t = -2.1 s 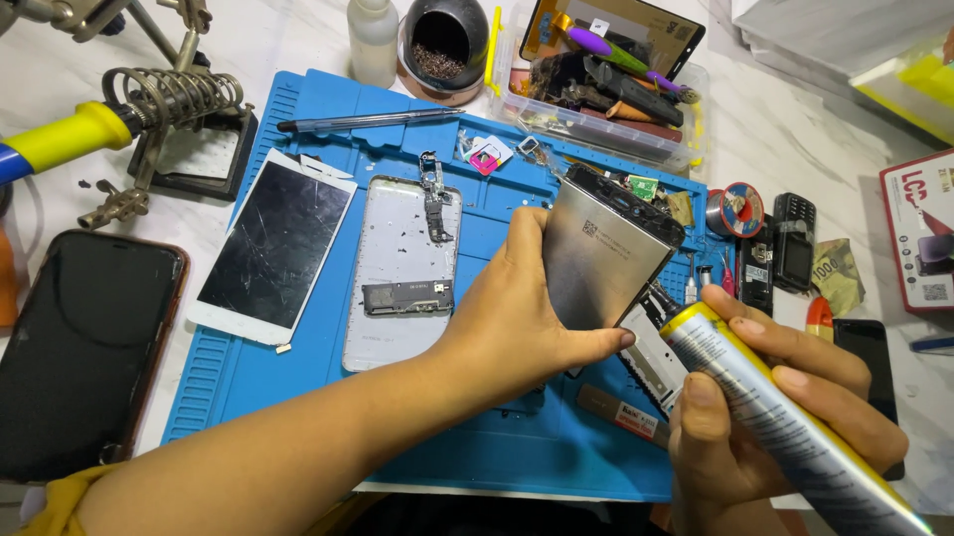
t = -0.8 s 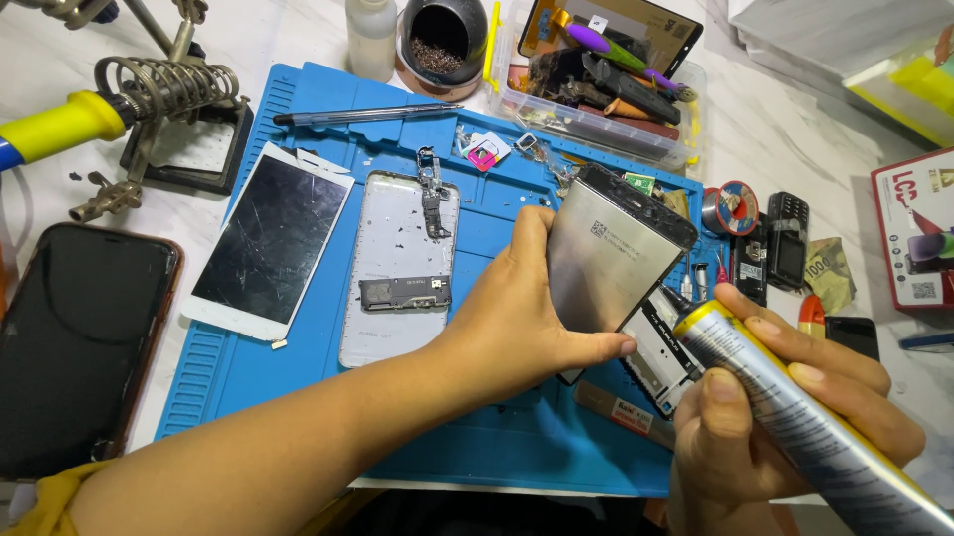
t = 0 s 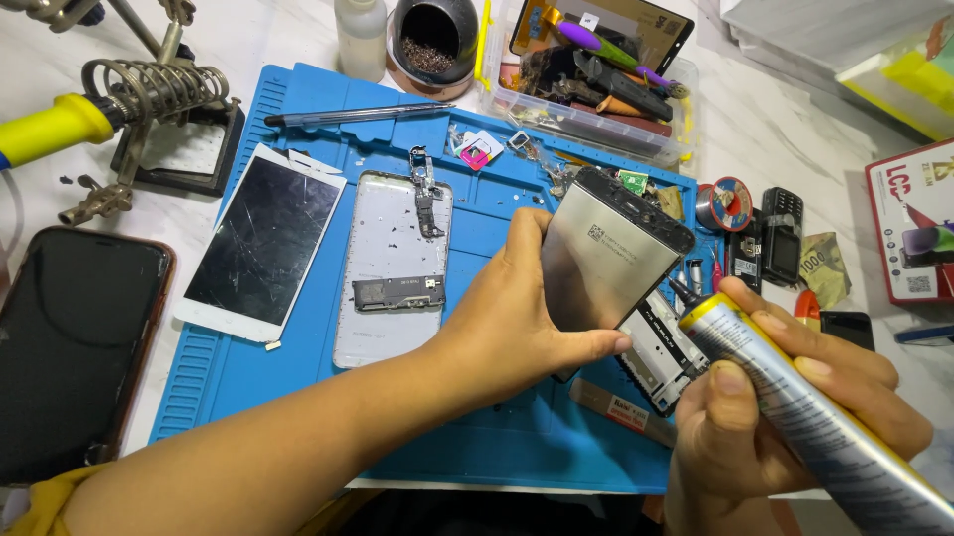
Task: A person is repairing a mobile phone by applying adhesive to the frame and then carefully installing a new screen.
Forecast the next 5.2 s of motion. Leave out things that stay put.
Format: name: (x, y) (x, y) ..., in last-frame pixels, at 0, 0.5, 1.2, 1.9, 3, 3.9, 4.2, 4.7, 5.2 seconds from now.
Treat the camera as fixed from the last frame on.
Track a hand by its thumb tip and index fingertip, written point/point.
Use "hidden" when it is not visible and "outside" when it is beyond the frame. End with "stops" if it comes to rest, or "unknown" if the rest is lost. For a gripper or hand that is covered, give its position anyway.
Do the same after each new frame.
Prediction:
replacement phone screen with silver back: (608, 265) (598, 278) (586, 255) (560, 233) (549, 223) (587, 247) (591, 247) (596, 253) (601, 266)
silver and yellow adhesive tube: (809, 414) (783, 416) (772, 423) (758, 423) (758, 423) (795, 411) (789, 414) (804, 412) (819, 411)
left hand: (625, 347)/(560, 247) (601, 277)/(569, 254) (590, 258)/(550, 232) (565, 225)/(533, 215) (554, 208)/(527, 206) (589, 253)/(551, 225) (592, 256)/(549, 227) (597, 268)/(553, 233) (605, 281)/(563, 247)
right hand: (739, 368)/(829, 377) (713, 360)/(800, 378) (691, 357)/(771, 368) (662, 363)/(742, 362) (657, 366)/(731, 358) (697, 355)/(772, 349) (697, 358)/(776, 357) (710, 355)/(786, 354) (732, 353)/(811, 353)

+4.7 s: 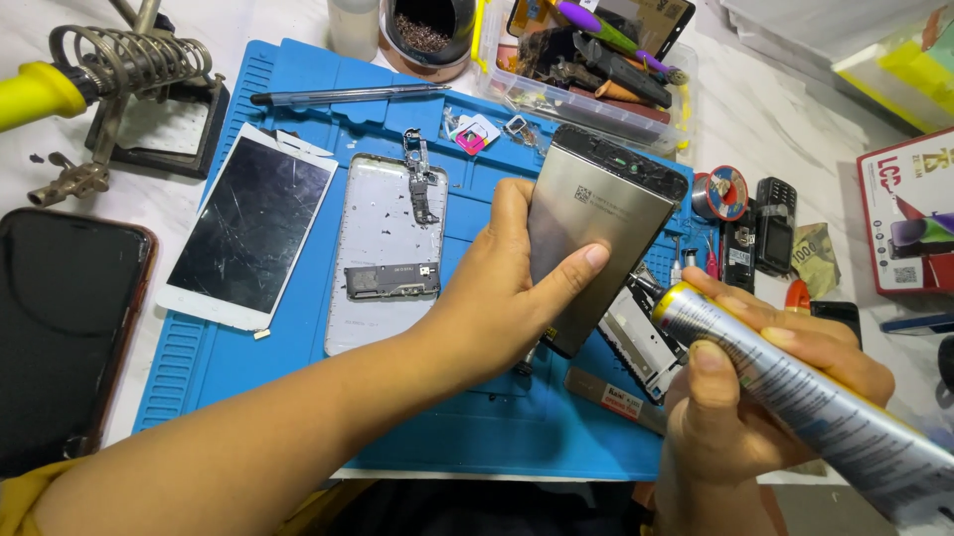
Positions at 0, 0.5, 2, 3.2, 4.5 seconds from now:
replacement phone screen with silver back: (596, 238) (601, 251) (573, 232) (579, 239) (613, 248)
silver and yellow adhesive tube: (808, 399) (823, 398) (827, 318) (755, 306) (738, 323)
left hand: (597, 253)/(552, 217) (606, 266)/(562, 232) (602, 239)/(558, 221) (608, 259)/(555, 217) (625, 282)/(602, 312)
right hand: (713, 341)/(791, 340) (736, 339)/(816, 340) (765, 345)/(740, 310) (698, 341)/(679, 308) (760, 329)/(640, 249)

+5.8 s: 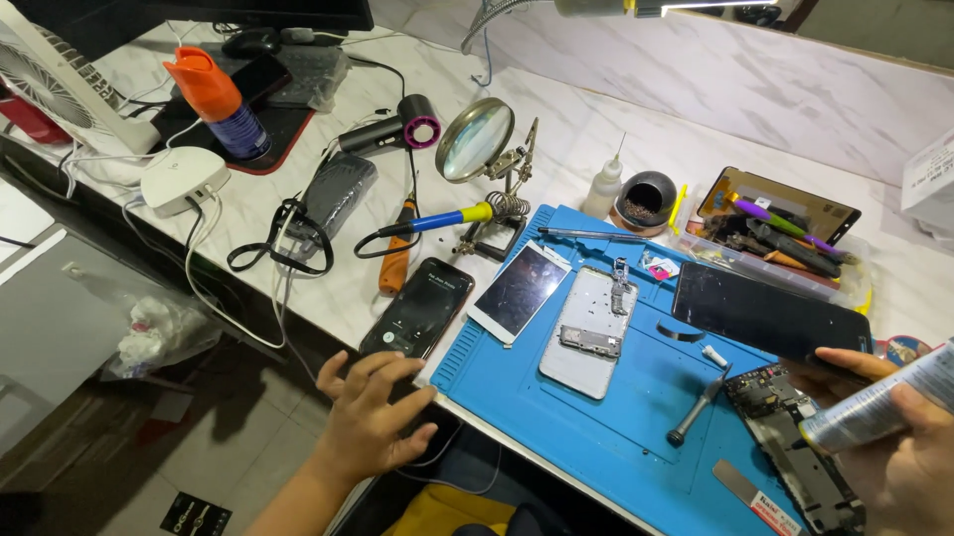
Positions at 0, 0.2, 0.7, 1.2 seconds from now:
left hand: (438, 422)/(431, 398) (397, 373)/(390, 350) (401, 377)/(400, 337) (383, 321)/(388, 293)

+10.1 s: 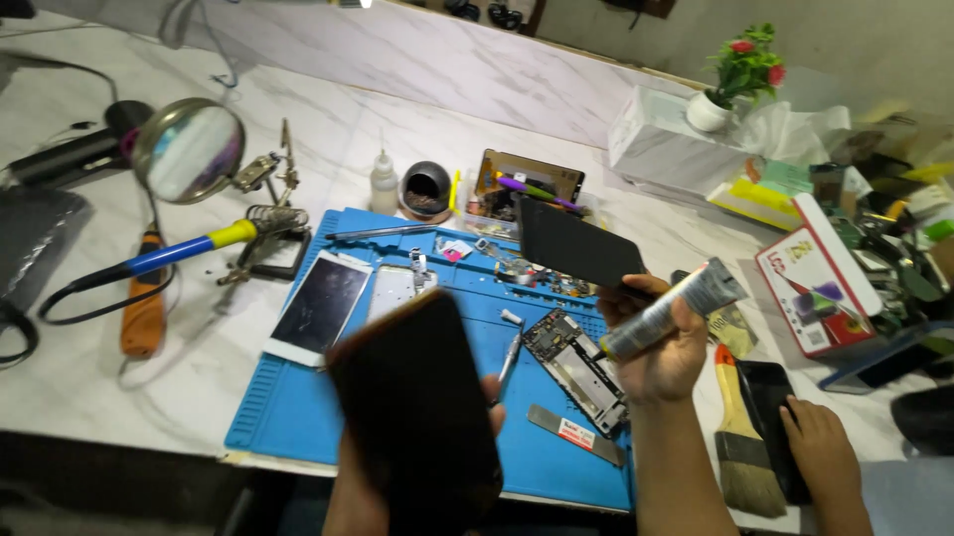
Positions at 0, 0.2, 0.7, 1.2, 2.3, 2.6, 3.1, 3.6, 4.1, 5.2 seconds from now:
replacement phone screen with silver back: (581, 249) (581, 248) (576, 251) (574, 247) (567, 257) (545, 271) (506, 346) (507, 344) (468, 334) (467, 349)
silver and yellow adhesive tube: (671, 311) (667, 312) (664, 312) (659, 310) (652, 305) (636, 307) (616, 346) (614, 348) (606, 304) (716, 291)
black smartphone in reddish case: (414, 409) (478, 379) (497, 396) (473, 418) (237, 386) (229, 375) (228, 367) stops
left hand: (380, 406)/(416, 342) (433, 400)/(462, 344) (480, 470)/(475, 362) (468, 420)/(462, 378) (206, 346)/(223, 325) (203, 329)/(213, 308) (426, 380)/(423, 285) (511, 407)/(492, 289) (500, 380)/(440, 280) (496, 376)/(449, 291)
right hand: (678, 303)/(632, 283) (675, 303)/(629, 283) (671, 306)/(626, 284) (666, 305)/(623, 283) (655, 305)/(613, 283) (638, 309)/(592, 290) (607, 348)/(567, 345) (608, 349)/(556, 340) (612, 309)/(585, 285) (713, 300)/(691, 285)

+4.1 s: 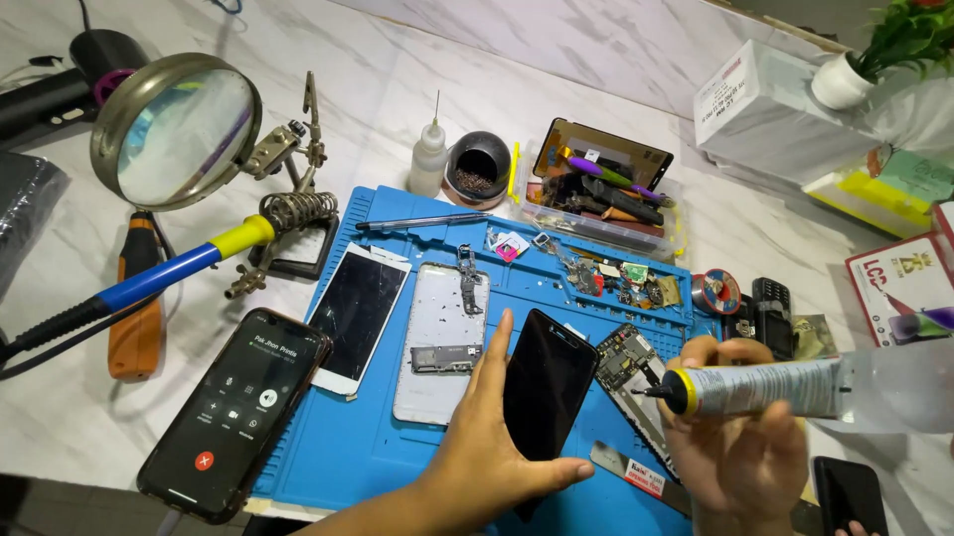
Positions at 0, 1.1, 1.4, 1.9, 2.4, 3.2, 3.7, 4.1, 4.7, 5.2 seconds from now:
replacement phone screen with silver back: (546, 390) (539, 401) (535, 398) (547, 408) (546, 407) (576, 424) stops
silver and yellow adhesive tube: (757, 390) (932, 395) outside (866, 406) (752, 427) (751, 417) (748, 419) (746, 421) (735, 435) (730, 432)
left hand: (592, 465)/(505, 306) (579, 447)/(513, 316) (573, 443)/(508, 314) (579, 461)/(521, 324) (571, 450)/(546, 340) (568, 462)/(582, 374) stops
right hand: (772, 404)/(719, 351) (935, 415)/(877, 370) outside (854, 414)/(822, 372) (719, 434)/(713, 392) (720, 423)/(708, 385) (715, 424)/(707, 386) (711, 428)/(700, 388) (711, 446)/(692, 407) (701, 452)/(680, 406)

